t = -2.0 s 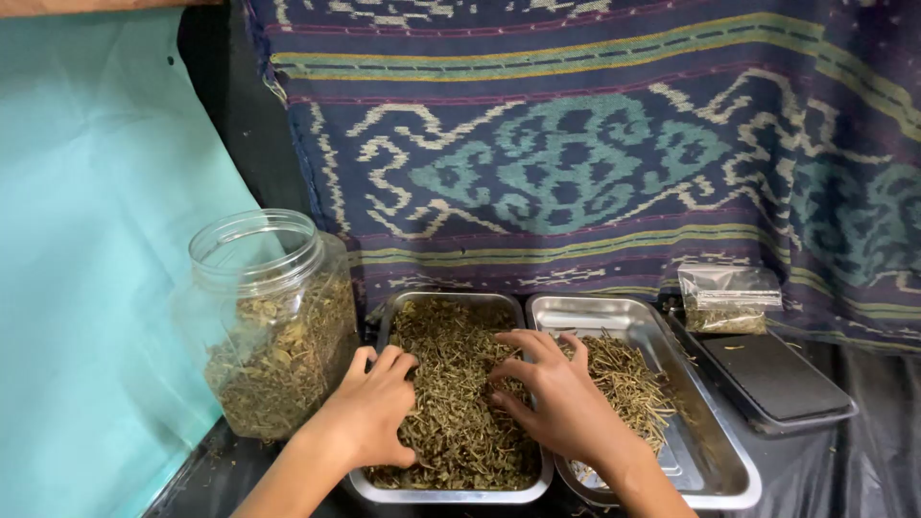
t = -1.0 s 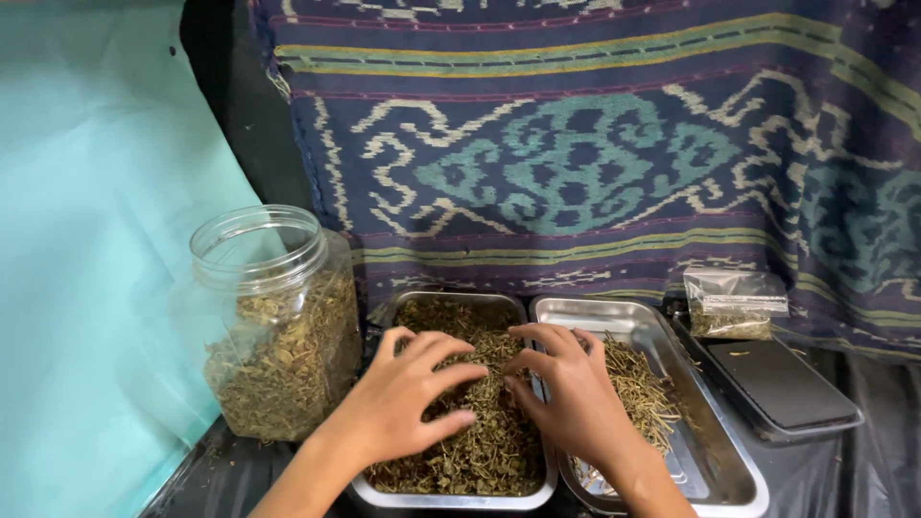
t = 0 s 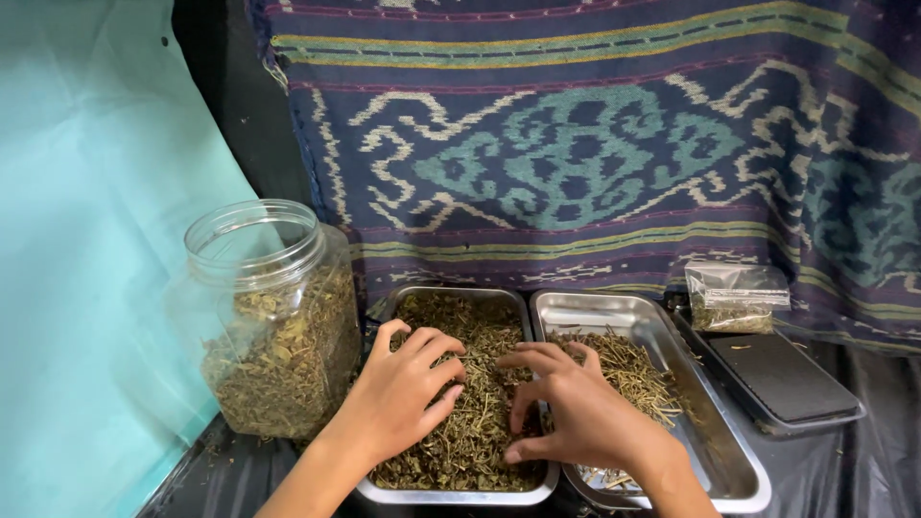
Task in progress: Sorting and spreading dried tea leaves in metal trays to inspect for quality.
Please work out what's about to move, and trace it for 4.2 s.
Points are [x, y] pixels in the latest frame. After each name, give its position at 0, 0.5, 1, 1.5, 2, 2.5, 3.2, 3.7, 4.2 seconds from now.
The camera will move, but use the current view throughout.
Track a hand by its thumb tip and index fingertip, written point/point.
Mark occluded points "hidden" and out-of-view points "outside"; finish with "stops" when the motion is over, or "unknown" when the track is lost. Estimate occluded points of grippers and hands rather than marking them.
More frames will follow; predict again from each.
small dried tea leaf: hidden hidden hidden [487, 408] [492, 391] [463, 341] hidden hidden hidden
left hand: [460, 388]/[458, 380] [466, 393]/[466, 383] [467, 394]/[465, 382] [482, 401]/[484, 385] [487, 389]/[487, 390] [453, 351]/[456, 336] [285, 219]/[275, 228] [400, 488]/[381, 421] [426, 448]/[403, 419]
right hand: [506, 465]/[526, 441] [510, 413]/[512, 413] [492, 460]/[488, 434] [496, 424]/[494, 415] [489, 399]/[486, 396] [503, 370]/[493, 358] [497, 384]/[488, 372] [498, 389]/[487, 378] [495, 400]/[484, 385]

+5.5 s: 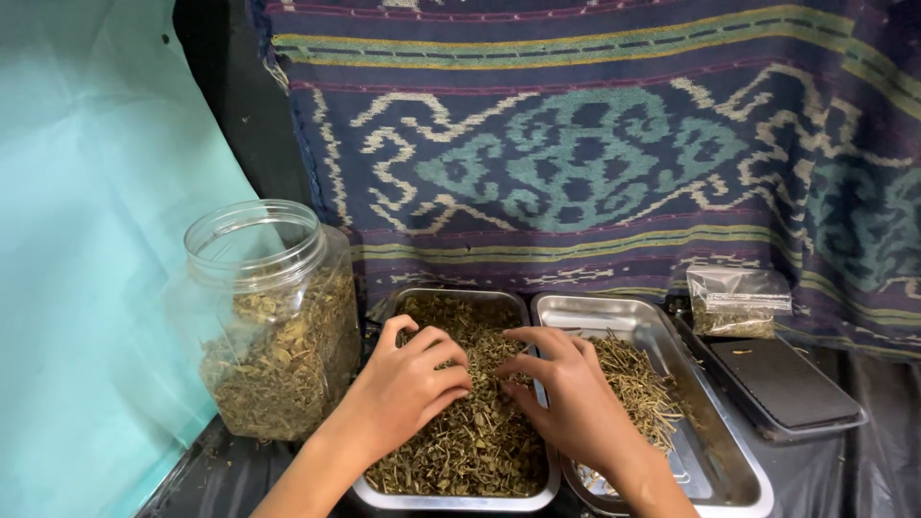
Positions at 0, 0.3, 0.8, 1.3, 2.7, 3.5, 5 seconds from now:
left hand: [463, 390]/[467, 387] [456, 374]/[456, 373] [441, 420]/[451, 400] [449, 384]/[447, 372] [448, 387]/[449, 373] [455, 350]/[451, 330] [470, 392]/[477, 376]
right hand: [512, 388]/[497, 378] [509, 389]/[496, 377] [505, 392]/[496, 378] [505, 396]/[496, 378] [504, 400]/[495, 380] [502, 402]/[495, 382] [535, 356]/[533, 344]

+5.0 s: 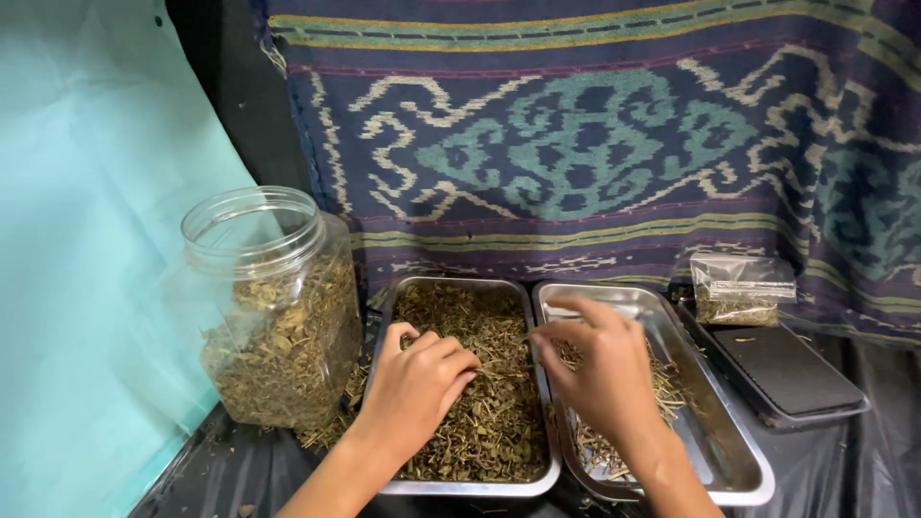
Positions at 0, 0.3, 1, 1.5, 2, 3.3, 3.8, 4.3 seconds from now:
left hand: [470, 379]/[477, 363] [471, 373]/[473, 362] [472, 374]/[486, 347] [487, 376]/[488, 363] [480, 395]/[487, 384] [494, 373]/[497, 355] [460, 357]/[458, 353] [504, 390]/[497, 365]
right hand: [536, 343]/[533, 331] [553, 339]/[555, 322] [528, 370]/[526, 365] [500, 385]/[501, 379] [567, 336]/[572, 335] [513, 371]/[513, 366] [517, 390]/[525, 388] [512, 380]/[513, 378]

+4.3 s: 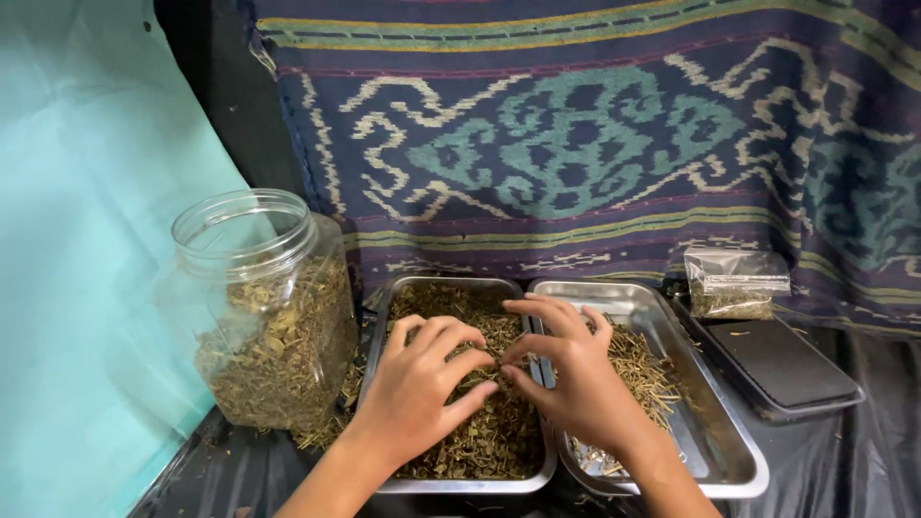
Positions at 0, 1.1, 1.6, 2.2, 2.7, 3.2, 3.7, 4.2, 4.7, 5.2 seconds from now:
dried tea leaf piece: [498, 367] [479, 357] [483, 364] [425, 305] hidden hidden hidden hidden hidden hidden
left hand: [496, 386]/[488, 362] [472, 362]/[470, 356] [484, 377]/[476, 365] [421, 320]/[423, 300] [234, 219]/[236, 240] [464, 463]/[453, 352] [463, 426]/[437, 404] [444, 357]/[438, 361] [445, 414]/[450, 401] [447, 412]/[441, 402]
right hand: [504, 376]/[504, 374] [491, 366]/[486, 364] [492, 366]/[487, 364] [504, 358]/[499, 351] [502, 360]/[499, 355] [504, 360]/[497, 355] [502, 365]/[496, 358] [500, 365]/[500, 365] [496, 377]/[498, 371] [492, 384]/[496, 377]

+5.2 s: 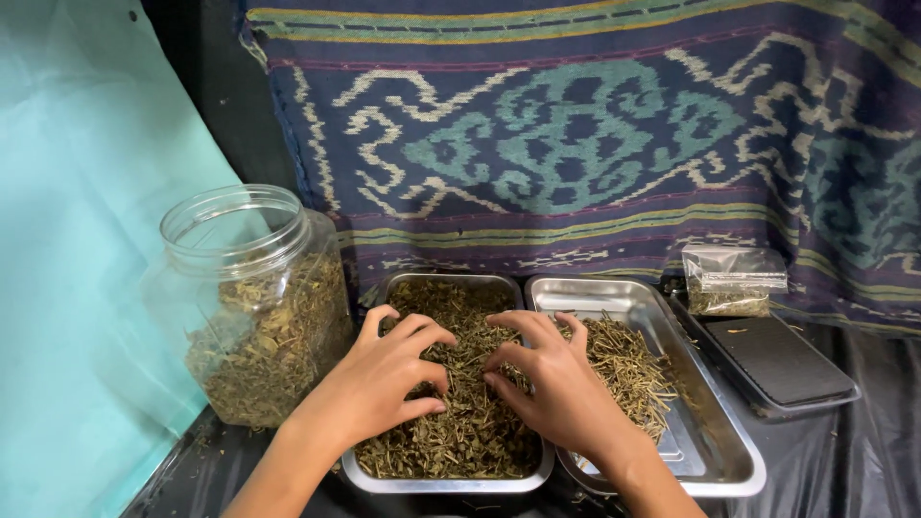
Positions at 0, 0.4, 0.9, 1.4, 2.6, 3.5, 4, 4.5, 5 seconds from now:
left hand: [443, 411]/[437, 401] [449, 408]/[439, 402] [441, 413]/[440, 407] [464, 384]/[460, 376] [436, 352]/[440, 341] [453, 356]/[453, 352] [480, 390]/[479, 366] [472, 366]/[473, 365] [478, 369]/[476, 364]
right hand: [489, 383]/[493, 376] [487, 386]/[489, 380] [485, 387]/[487, 378] [474, 396]/[470, 375] [568, 330]/[578, 333] [492, 418]/[490, 415] [487, 386]/[489, 382] [494, 385]/[490, 380] [487, 382]/[487, 379]

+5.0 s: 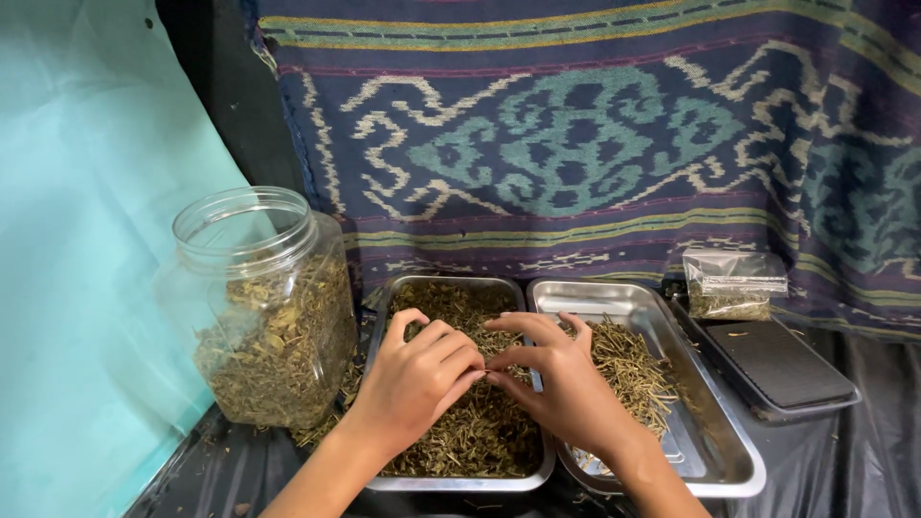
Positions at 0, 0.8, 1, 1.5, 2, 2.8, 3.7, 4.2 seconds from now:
left hand: [480, 369]/[478, 365] [453, 354]/[453, 350] [454, 354]/[454, 352] [466, 370]/[469, 353] [480, 381]/[487, 358] [471, 370]/[479, 348] [444, 351]/[444, 344] [446, 353]/[446, 352]
right hand: [489, 382]/[489, 379] [487, 406]/[478, 384] [484, 407]/[480, 389] [487, 397]/[489, 391] [490, 375]/[493, 380] [497, 370]/[498, 369] [492, 399]/[492, 392] [533, 351]/[540, 352]

